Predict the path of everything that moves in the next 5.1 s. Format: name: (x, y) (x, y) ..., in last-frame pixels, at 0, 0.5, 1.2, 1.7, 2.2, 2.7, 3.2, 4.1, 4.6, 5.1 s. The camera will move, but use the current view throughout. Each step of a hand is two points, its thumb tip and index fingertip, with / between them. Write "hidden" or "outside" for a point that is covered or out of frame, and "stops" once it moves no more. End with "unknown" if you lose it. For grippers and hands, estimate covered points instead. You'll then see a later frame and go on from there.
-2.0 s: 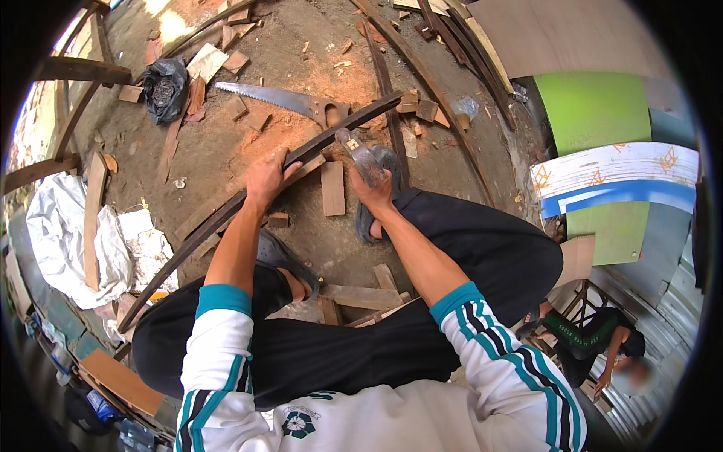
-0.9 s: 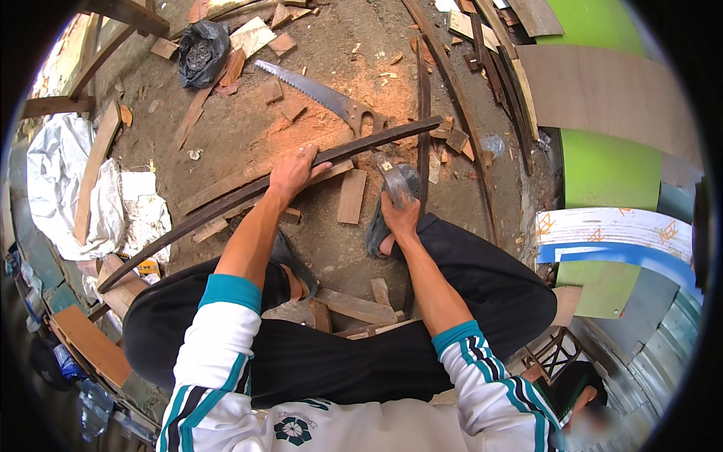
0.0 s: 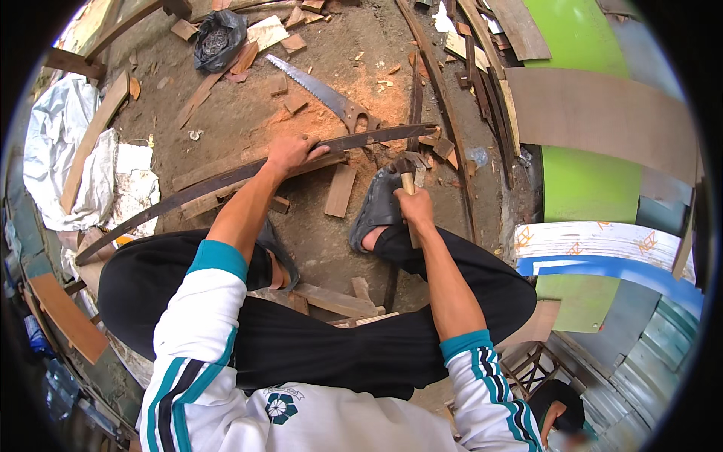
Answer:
claw hammer with wooden handle: (409, 190) (418, 191) (403, 156) (396, 179) (397, 202) (407, 188) (402, 201) (398, 181) (398, 177) (393, 185)
long dark wooden strip: (258, 168) (253, 165) (250, 179) (252, 183) (252, 183) (254, 172) (262, 169) (267, 153) (267, 162) (262, 166)
left hand: (325, 149)/(312, 142) (312, 159)/(297, 142) (318, 169)/(305, 149) (318, 172)/(306, 152) (318, 173)/(307, 153) (316, 165)/(301, 145) (308, 164)/(298, 147) (305, 152)/(285, 150) (316, 155)/(299, 144) (322, 156)/(310, 142)
right hand: (398, 190)/(403, 198) (402, 190)/(410, 204) (387, 158)/(398, 164) (383, 186)/(394, 192) (388, 211)/(396, 218) (393, 188)/(401, 202) (392, 198)/(394, 211) (390, 178)/(391, 189) (388, 175)/(398, 182) (386, 191)/(398, 186)

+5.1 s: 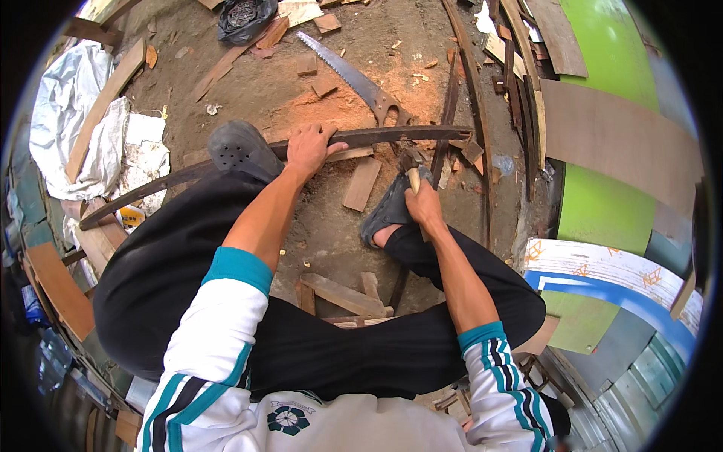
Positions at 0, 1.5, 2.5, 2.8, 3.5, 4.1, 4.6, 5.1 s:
claw hammer with wooden handle: (415, 184) (412, 182) (421, 180) (415, 185) (484, 213) (491, 214) (492, 213) (499, 185)
long dark wooden strip: (280, 150) (279, 150) (283, 149) (285, 147) (310, 140) (310, 140) (310, 140) (290, 136)
left hand: (345, 147)/(333, 130) (349, 147)/(335, 130) (347, 148)/(334, 130) (346, 144)/(334, 127) (392, 137)/(387, 139) (387, 138)/(385, 142) (386, 154)/(373, 173) (342, 135)/(334, 116)
right hand: (408, 190)/(420, 186) (409, 194)/(418, 182) (413, 187)/(420, 182) (410, 194)/(416, 192) (475, 217)/(474, 218) (482, 216)/(479, 213) (484, 216)/(481, 216) (491, 192)/(488, 187)

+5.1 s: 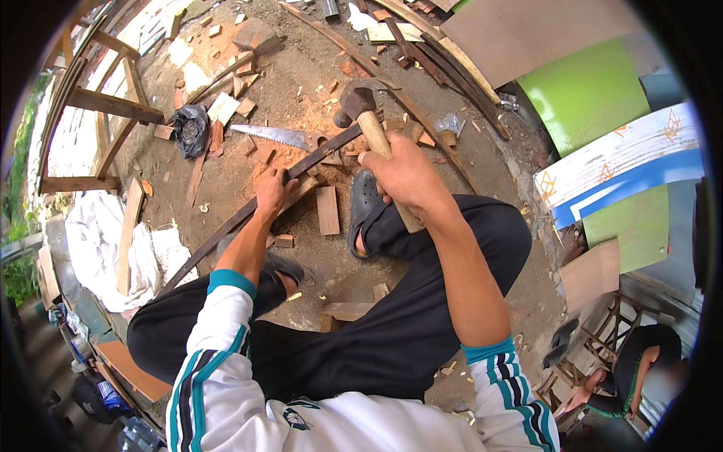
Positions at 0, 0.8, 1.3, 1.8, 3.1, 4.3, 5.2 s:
claw hammer with wooden handle: (377, 145) (380, 175) (307, 207) (312, 210) (358, 190) (363, 176) (335, 149)
long dark wooden strip: (260, 200) (249, 220) (250, 226) (253, 227) (249, 226) (256, 216) (254, 219)
left hand: (295, 180)/(285, 170) (296, 202)/(285, 185) (290, 213)/(277, 192) (291, 215)/(278, 194) (289, 211)/(275, 192) (305, 196)/(291, 181) (304, 200)/(286, 184)
right hand: (365, 156)/(376, 153) (373, 186)/(384, 171) (307, 216)/(315, 200) (317, 220)/(319, 199) (352, 190)/(360, 189) (355, 178)/(365, 186) (324, 152)/(336, 152)

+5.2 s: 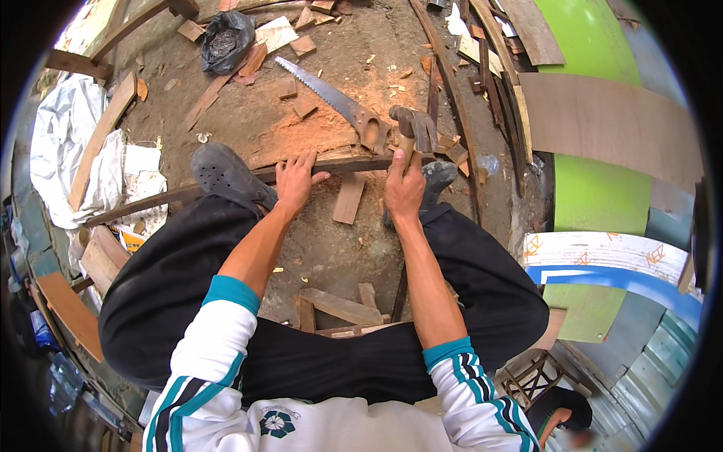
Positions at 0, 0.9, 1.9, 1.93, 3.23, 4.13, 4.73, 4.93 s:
claw hammer with wooden handle: (407, 150) (399, 145) (397, 135) (397, 130) (391, 136) (396, 150) (516, 207) (514, 216)
long dark wooden strip: (262, 175) (261, 176) (263, 178) (262, 180) (266, 175) (265, 174) (273, 169) (274, 166)
right hand: (399, 150)/(401, 151) (386, 145)/(392, 153) (391, 133)/(394, 152) (391, 132)/(394, 150) (388, 132)/(395, 150) (390, 145)/(399, 166) (517, 200)/(504, 226) (523, 208)/(499, 228)

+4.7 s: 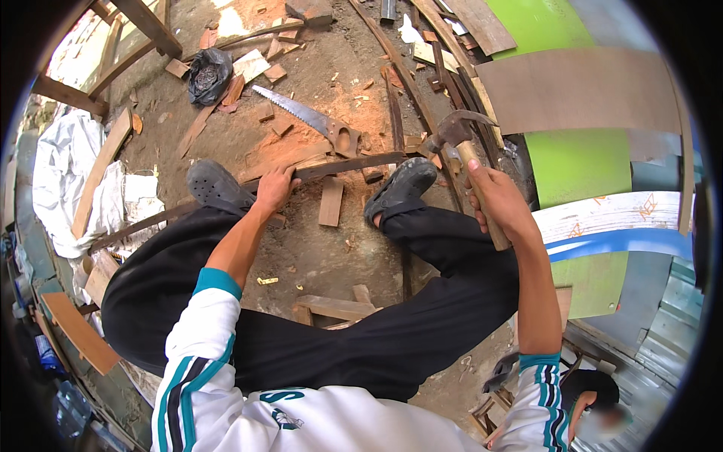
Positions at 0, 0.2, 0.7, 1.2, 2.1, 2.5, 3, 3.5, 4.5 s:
claw hammer with wooden handle: (472, 167) (473, 176) (465, 182) (450, 166) (426, 173) (431, 169) (406, 198) (366, 194) (373, 200)
left hand: (299, 182)/(293, 168) (300, 178)/(295, 167) (293, 180)/(290, 167) (292, 164)/(286, 155) (300, 170)/(287, 159) (297, 172)/(287, 160) (309, 187)/(297, 159) (307, 205)/(299, 163) (302, 208)/(300, 164)
right hand: (470, 159)/(468, 189) (478, 165)/(463, 191) (466, 165)/(454, 191) (449, 158)/(440, 186) (422, 169)/(430, 193) (430, 170)/(435, 195) (397, 202)/(409, 215) (352, 193)/(363, 200) (357, 195)/(361, 201)

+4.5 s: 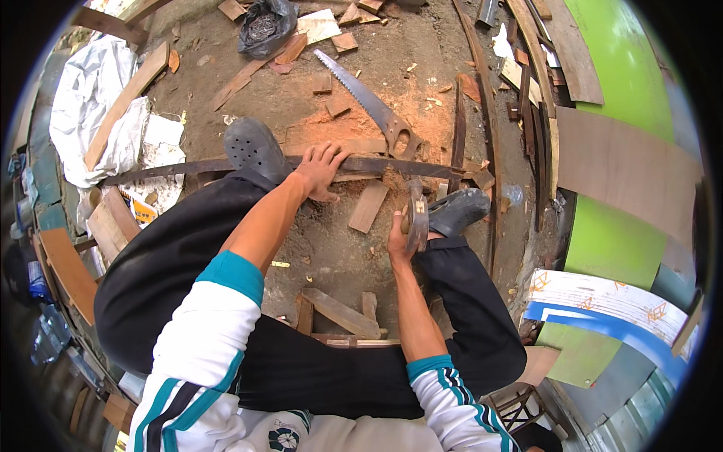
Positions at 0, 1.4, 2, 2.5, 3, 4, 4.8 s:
claw hammer with wooden handle: (413, 221) (371, 203) (364, 206) (403, 217) (417, 215) (380, 220) (388, 206)
right hand: (399, 211)/(400, 217) (363, 209)/(381, 213) (362, 208)/(378, 217) (396, 219)/(398, 228) (402, 213)/(401, 218) (371, 220)/(388, 225) (376, 203)/(382, 214)

